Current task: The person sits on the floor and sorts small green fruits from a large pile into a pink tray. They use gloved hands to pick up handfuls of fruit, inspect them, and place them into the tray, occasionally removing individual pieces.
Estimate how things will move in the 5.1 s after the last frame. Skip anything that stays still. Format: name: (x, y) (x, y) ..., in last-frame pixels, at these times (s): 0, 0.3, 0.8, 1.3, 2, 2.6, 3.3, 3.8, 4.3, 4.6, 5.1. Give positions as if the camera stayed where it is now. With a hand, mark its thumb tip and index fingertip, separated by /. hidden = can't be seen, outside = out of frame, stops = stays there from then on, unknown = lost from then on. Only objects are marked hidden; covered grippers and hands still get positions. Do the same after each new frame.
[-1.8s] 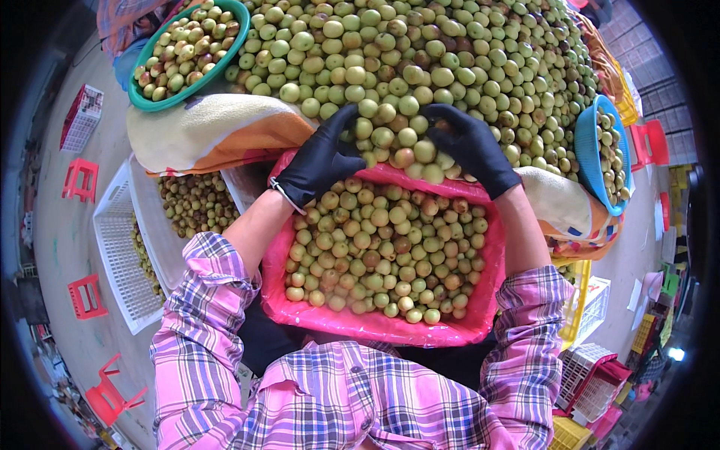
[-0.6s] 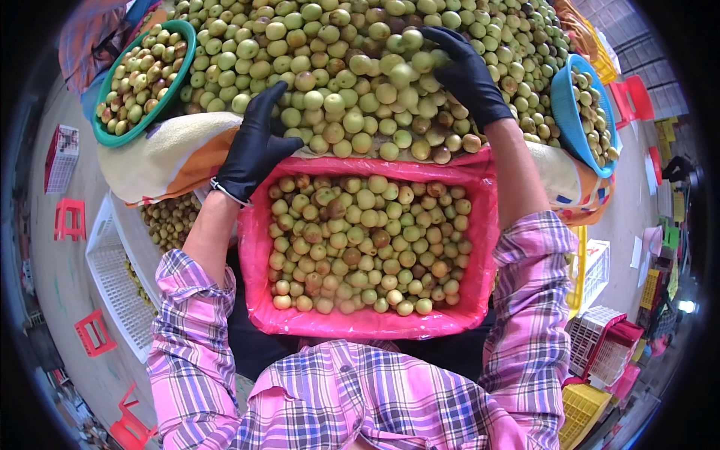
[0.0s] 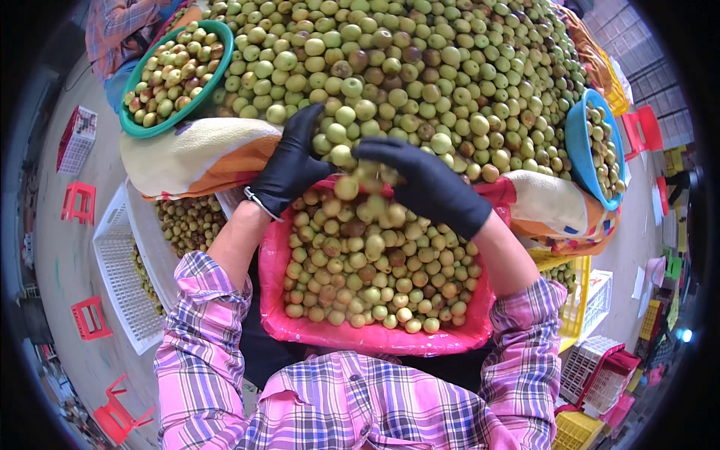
handful of blemished fruits: hidden hidden (398, 96) (486, 117) (418, 98) (458, 135) (607, 133) hidden hidden hidden hidden
handful of blemished fruits: hidden hidden hidden hidden hidden hidden hidden hidden (441, 87) (443, 115) (436, 75)
right hand: (395, 184)/(358, 154) (421, 109)/(407, 87) (386, 99)/(394, 85) (478, 121)/(466, 93) (403, 101)/(409, 88) (469, 113)/(438, 110) (609, 128)/(616, 126) (573, 96)/(569, 81) (438, 93)/(431, 87) (444, 120)/(439, 108) (422, 78)/(423, 63)

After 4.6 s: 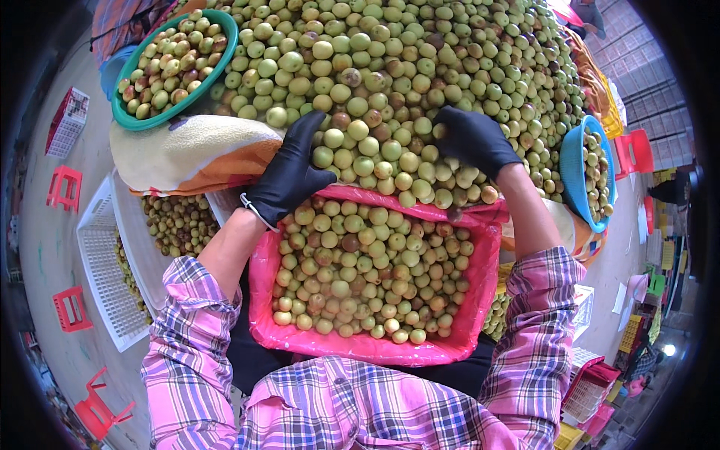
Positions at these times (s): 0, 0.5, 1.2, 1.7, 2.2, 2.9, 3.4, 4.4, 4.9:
blue plastic basket of fruit: (588, 173) (588, 173) (588, 173) (588, 173) (588, 173) (588, 173) (598, 188) (592, 173) (589, 173)
handful of blemished fruits: (446, 132) (443, 91) (478, 112) (471, 59) (387, 96) (597, 150) hidden hidden hidden
right hand: (446, 136)/(442, 124) (429, 92)/(432, 77) (472, 106)/(462, 85) (459, 51)/(459, 33) (369, 105)/(371, 90) (584, 136)/(597, 132) (617, 181)/(618, 165) (594, 134)/(598, 129) (612, 173)/(618, 169)

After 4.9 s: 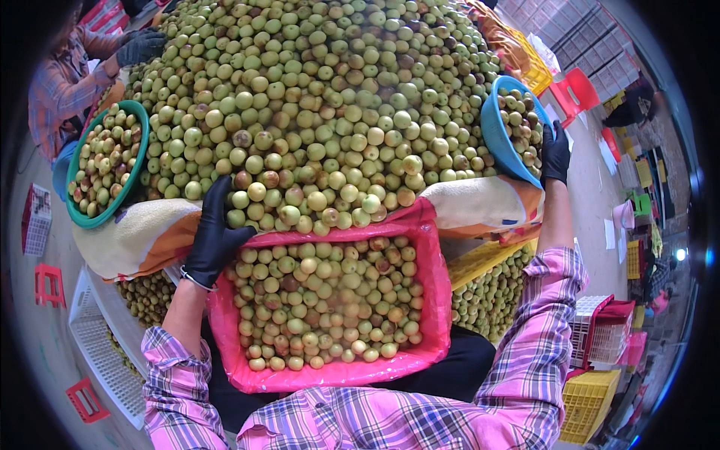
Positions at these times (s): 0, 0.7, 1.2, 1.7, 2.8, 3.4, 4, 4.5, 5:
small yellow-brown fruit: hidden (414, 131) (471, 128) hidden hidden hidden hidden hidden hidden
right hand: (544, 122)/(550, 115) (414, 146)/(415, 116) (479, 140)/(474, 114) (534, 135)/(540, 125) (483, 130)/(489, 108) (549, 130)/(551, 125) (398, 154)/(406, 129) (384, 160)/(386, 135) (385, 151)/(372, 134)

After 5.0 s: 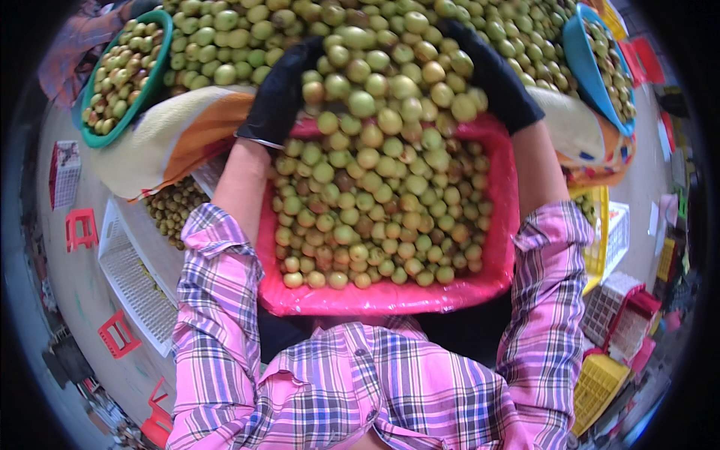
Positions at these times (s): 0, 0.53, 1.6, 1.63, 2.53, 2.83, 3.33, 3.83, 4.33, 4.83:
large scoop of green fruits: (388, 85) (383, 79) (393, 115) (397, 121) hidden hidden hidden hidden hidden hidden
left hand: (308, 60)/(324, 40) (319, 55)/(342, 46) (367, 84)/(395, 76) (372, 88)/(397, 78) (299, 256)/(315, 245) (293, 270)/(311, 255) (357, 257)/(385, 244) (294, 269)/(312, 267) (231, 208)/(237, 185) (282, 140)/(288, 120)
right hand: (466, 41)/(449, 24) (437, 43)/(411, 32) (439, 58)/(399, 63) (441, 60)/(399, 64) (452, 250)/(445, 228) (481, 243)/(480, 225) (469, 145)/(479, 112) (450, 169)/(450, 137) (392, 229)/(378, 202) (369, 246)/(354, 212)

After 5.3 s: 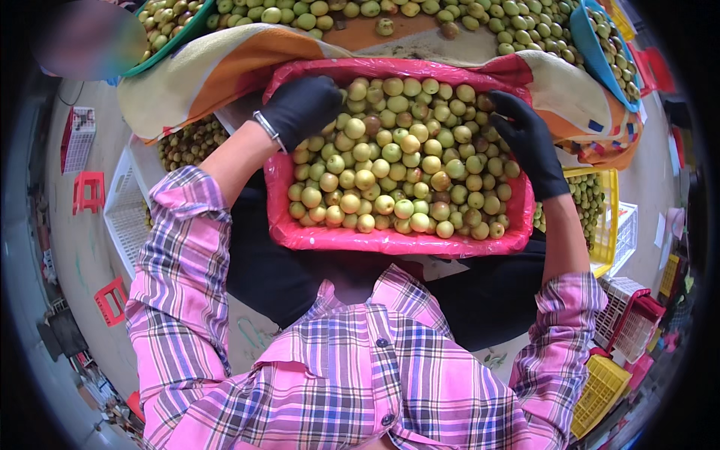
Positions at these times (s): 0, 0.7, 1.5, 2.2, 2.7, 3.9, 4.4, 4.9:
left hand: (332, 110)/(334, 106) (374, 123)/(389, 105) (391, 219)/(422, 205) (323, 221)/(343, 205) (312, 198)/(328, 177) (306, 223)/(307, 220) (304, 140)/(309, 134) (318, 131)/(319, 130)
right hand: (494, 121)/(492, 95) (508, 109)/(509, 94) (512, 128)/(515, 109) (501, 137)/(500, 120) (409, 177)/(403, 165) (469, 213)/(467, 192) (452, 177)/(447, 157) (482, 147)/(482, 131)

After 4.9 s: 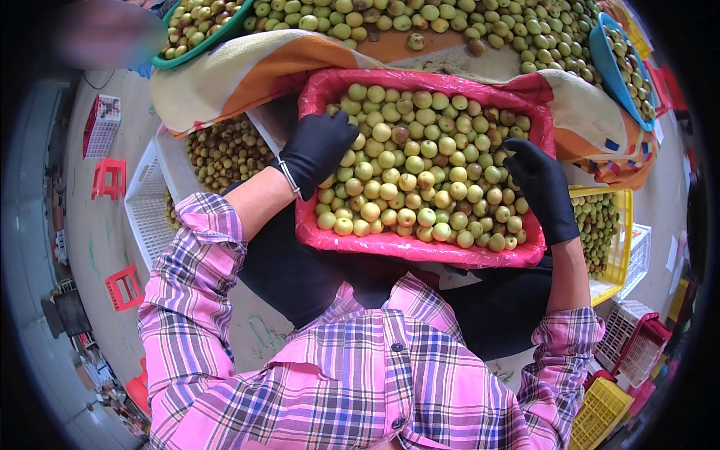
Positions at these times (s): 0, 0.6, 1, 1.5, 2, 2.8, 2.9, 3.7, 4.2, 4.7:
handful of green fruits: hidden hidden hidden hidden hidden (342, 9) outside (406, 146) hidden hidden
few small green fruits: hidden hidden hidden hidden hidden hidden hidden hidden (403, 38) (411, 65)
left hand: (342, 136)/(343, 135) (334, 98)/(342, 94) (394, 104)/(403, 98) (404, 143)/(413, 137) (420, 124)/(439, 113) (354, 23)/(361, 2) (360, 12)/outside (399, 154)/(412, 140) (398, 50)/(412, 27) (402, 90)/(420, 60)
right hand: (506, 163)/(507, 146) (556, 139)/(555, 125) (556, 140)/(556, 128) (534, 175)/(528, 166) (528, 163)/(527, 146) (424, 31)/(423, 16) (426, 32)/(426, 20) (417, 28)/(418, 14) (430, 40)/(433, 23) (492, 66)/(496, 43)

